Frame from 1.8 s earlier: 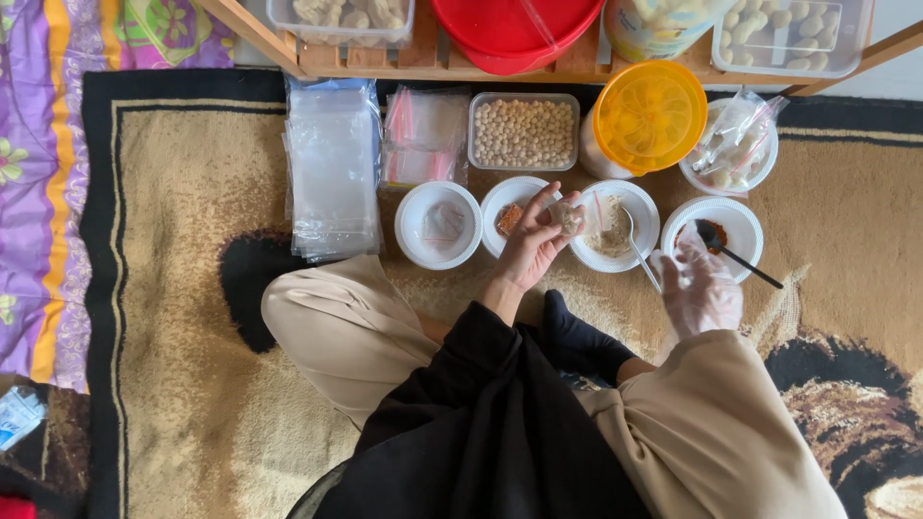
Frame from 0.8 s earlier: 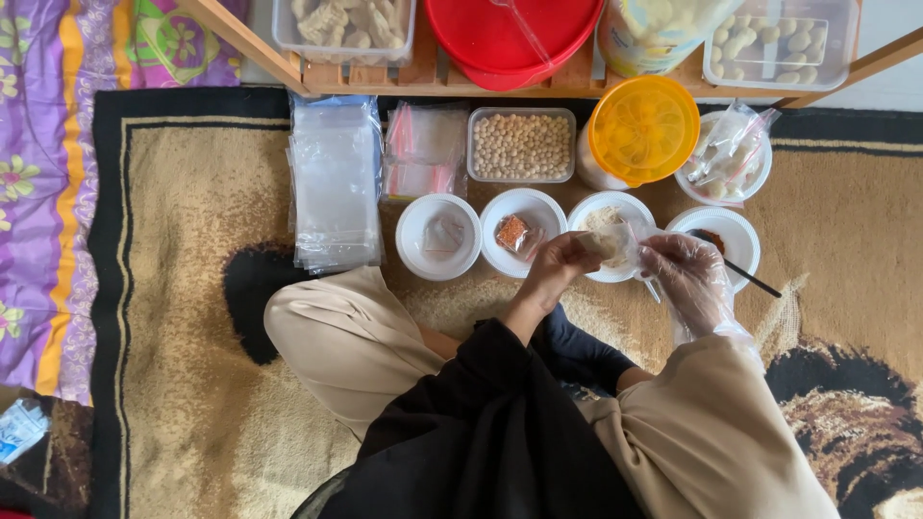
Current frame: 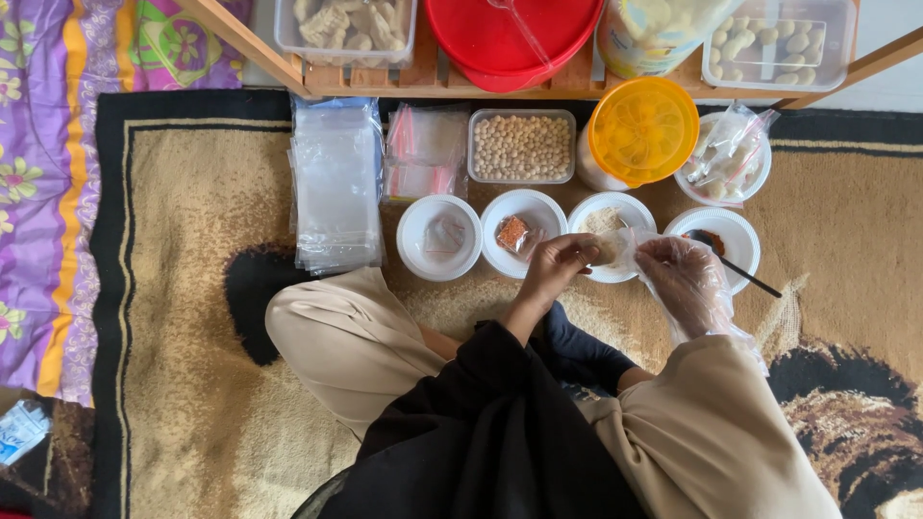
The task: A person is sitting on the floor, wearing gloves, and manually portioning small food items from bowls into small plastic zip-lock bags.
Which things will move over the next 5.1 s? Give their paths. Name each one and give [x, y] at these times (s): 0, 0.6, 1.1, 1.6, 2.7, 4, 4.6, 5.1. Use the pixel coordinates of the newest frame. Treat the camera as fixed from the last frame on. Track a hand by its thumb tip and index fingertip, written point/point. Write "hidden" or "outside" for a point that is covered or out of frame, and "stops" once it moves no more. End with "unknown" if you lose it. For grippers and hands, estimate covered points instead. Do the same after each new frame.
small zip bag of beige powder: [613, 251] [611, 250] [611, 247] [612, 250] [612, 249] [629, 153] [637, 133] [637, 133]
left hand: [595, 250]/[594, 237] [613, 249]/[610, 244] [622, 257]/[616, 256] [621, 259]/[612, 261] [614, 262]/[611, 260] [496, 220]/[500, 214] [418, 218]/[416, 205] [437, 241]/[437, 226]
right hand: [634, 256]/[638, 252] [624, 260]/[630, 262] [621, 256]/[626, 264] [628, 261]/[632, 268] [629, 268]/[635, 271] [649, 145]/[654, 146] [806, 133]/[814, 107] [511, 258]/[525, 229]

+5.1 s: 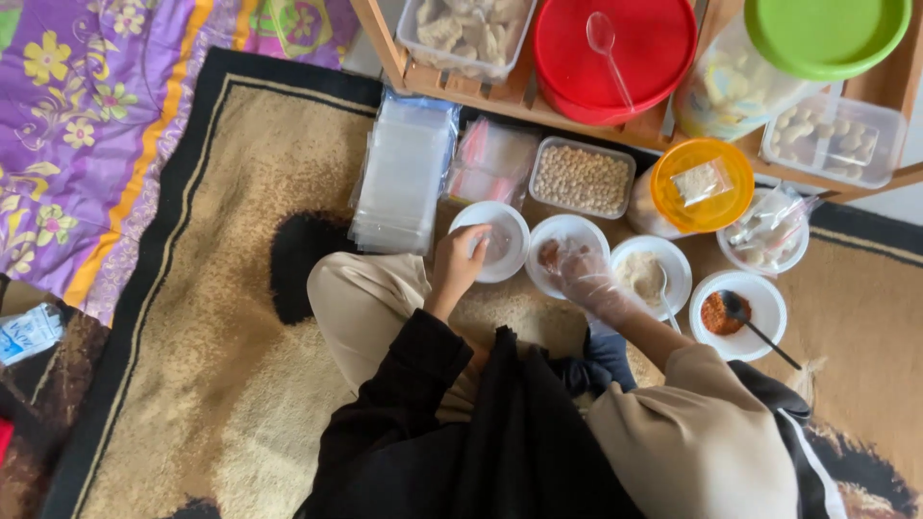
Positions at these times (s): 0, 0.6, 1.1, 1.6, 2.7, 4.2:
small zip bag of chili flakes: [551, 255] [558, 256] [640, 199] [676, 175] stops
left hand: [487, 240]/[491, 226] [559, 250]/[559, 214] [564, 211]/[553, 196] [484, 209]/[481, 193] [466, 173]/[467, 174] [489, 182]/[485, 185]
right hand: [545, 278]/[562, 255] [560, 241]/[561, 238] [641, 199]/[645, 183] [736, 162]/[752, 147] [578, 236]/[587, 228] [561, 231]/[579, 230]

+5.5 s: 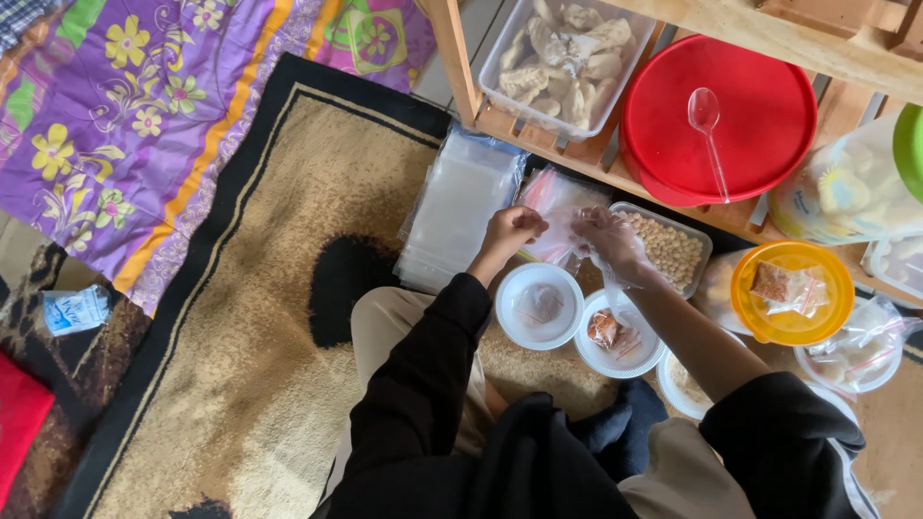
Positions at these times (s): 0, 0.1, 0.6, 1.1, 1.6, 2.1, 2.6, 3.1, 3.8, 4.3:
small clear zip bag for round snacks: [555, 231] [556, 232] [549, 230] [577, 236] [646, 241] [659, 279] [673, 296] [660, 289] [651, 314] [649, 319]
left hand: [548, 226]/[542, 220] [551, 226]/[542, 221] [546, 220]/[546, 217] [569, 222]/[568, 222] [530, 229]/[517, 223] [550, 248]/[546, 219] [542, 245]/[559, 224] [638, 301]/[634, 241] [666, 345]/[665, 288] [653, 335]/[660, 303]
right hand: [571, 225]/[577, 219] [573, 222]/[578, 220] [605, 211]/[604, 209] [560, 239]/[569, 226] [665, 234]/[644, 235] [681, 277]/[661, 279] [703, 294]/[680, 300] [694, 299]/[679, 301] [665, 313]/[651, 316] [663, 323]/[735, 284]

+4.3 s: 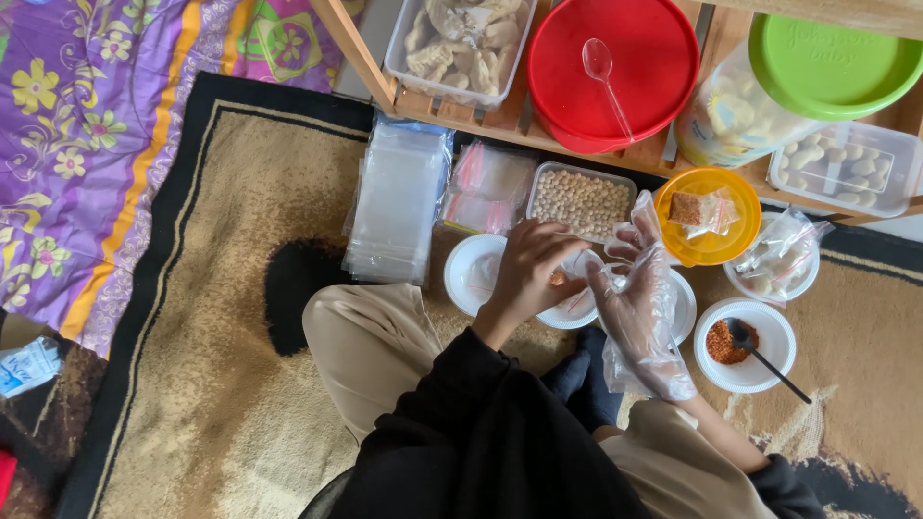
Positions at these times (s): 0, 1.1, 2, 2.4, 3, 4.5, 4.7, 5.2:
small clear zip bag for round snacks: [580, 264] [487, 266] [443, 262] [466, 265] [464, 264] [492, 265] [511, 263] [522, 258]
clear rectangular container lid: [581, 202] [584, 210] [613, 186] [859, 109] [836, 71] stops
clear plastic spoon: [607, 88] [607, 88] [607, 88] [607, 88] [609, 89] [615, 234] [613, 229] [608, 232]
left hand: [589, 280]/[587, 248] [516, 275]/[498, 244] [466, 265]/[441, 240] [482, 263]/[463, 242] [485, 265]/[465, 239] [513, 270]/[493, 241] [534, 271]/[515, 238] [541, 269]/[529, 234]
right hand: [589, 264]/[647, 216] [536, 240]/[537, 219] [582, 278]/[574, 261] [810, 100]/[805, 87] [607, 120]/[615, 80] [613, 239]/[626, 246] [612, 244]/[609, 251] [616, 244]/[612, 250]

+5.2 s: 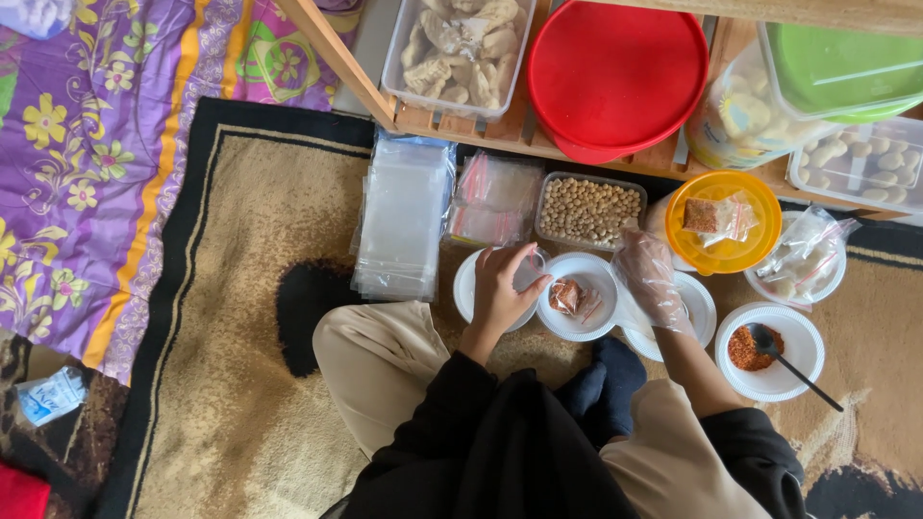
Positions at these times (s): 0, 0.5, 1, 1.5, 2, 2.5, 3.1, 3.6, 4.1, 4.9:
small clear zip bag for round snacks: [529, 268] [555, 226] [585, 216] [562, 218] [532, 229] [548, 223] [577, 215] [562, 216] [538, 228] [540, 226]
left hand: [549, 278]/[535, 244] [571, 239]/[556, 206] [594, 230]/[578, 199] [582, 228]/[563, 198] [553, 234]/[531, 207] [564, 237]/[548, 205] [587, 228]/[573, 195] [585, 223]/[563, 193] [562, 232]/[536, 202] [560, 232]/[536, 201]
right hand: [627, 246]/[622, 252] [625, 252]/[614, 249] [629, 242]/[621, 248] [633, 255]/[634, 233] [617, 257]/[609, 246] [618, 256]/[609, 241] [623, 260]/[615, 240] [637, 253]/[629, 238] [621, 254]/[618, 250] [615, 244]/[609, 235]

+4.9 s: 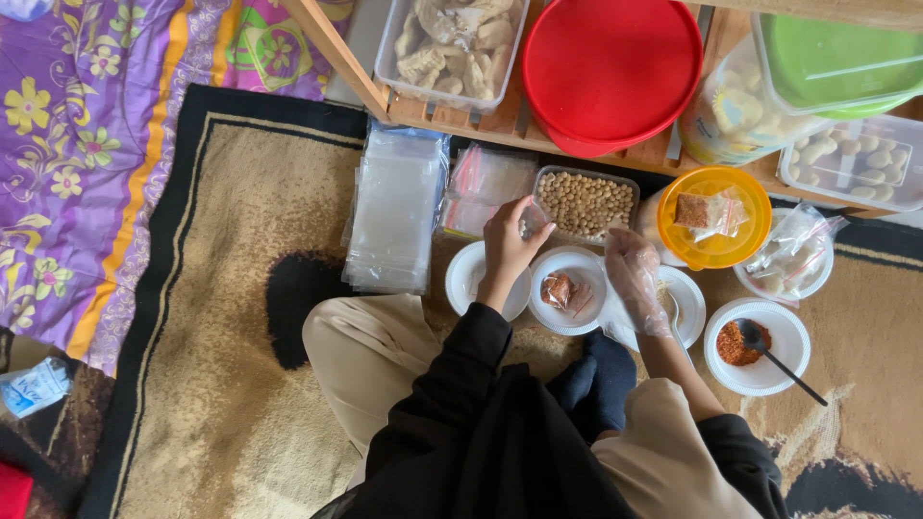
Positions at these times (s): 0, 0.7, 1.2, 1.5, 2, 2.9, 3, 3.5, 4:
small clear zip bag for round snacks: [534, 221] [576, 204] [577, 202] [546, 200] [542, 207] [526, 210] [526, 210] [526, 210] [533, 212]
clear plastic spoon: [603, 234] [608, 215] [607, 213] [613, 203] [606, 201] [611, 232] [612, 232] [615, 232] [628, 229]
left hand: [554, 226]/[531, 196] [586, 218]/[573, 183] [592, 214]/[576, 180] [548, 192]/[549, 175] [530, 200]/[547, 184] [520, 201]/[531, 188] unknown
right hand: [608, 240]/[603, 231] [626, 242]/[618, 233] [619, 242]/[610, 248] [639, 234]/[642, 229] [609, 236]/[609, 226] [614, 235]/[608, 233] [615, 237]/[610, 233] [620, 236]/[615, 234] [639, 234]/[631, 234]

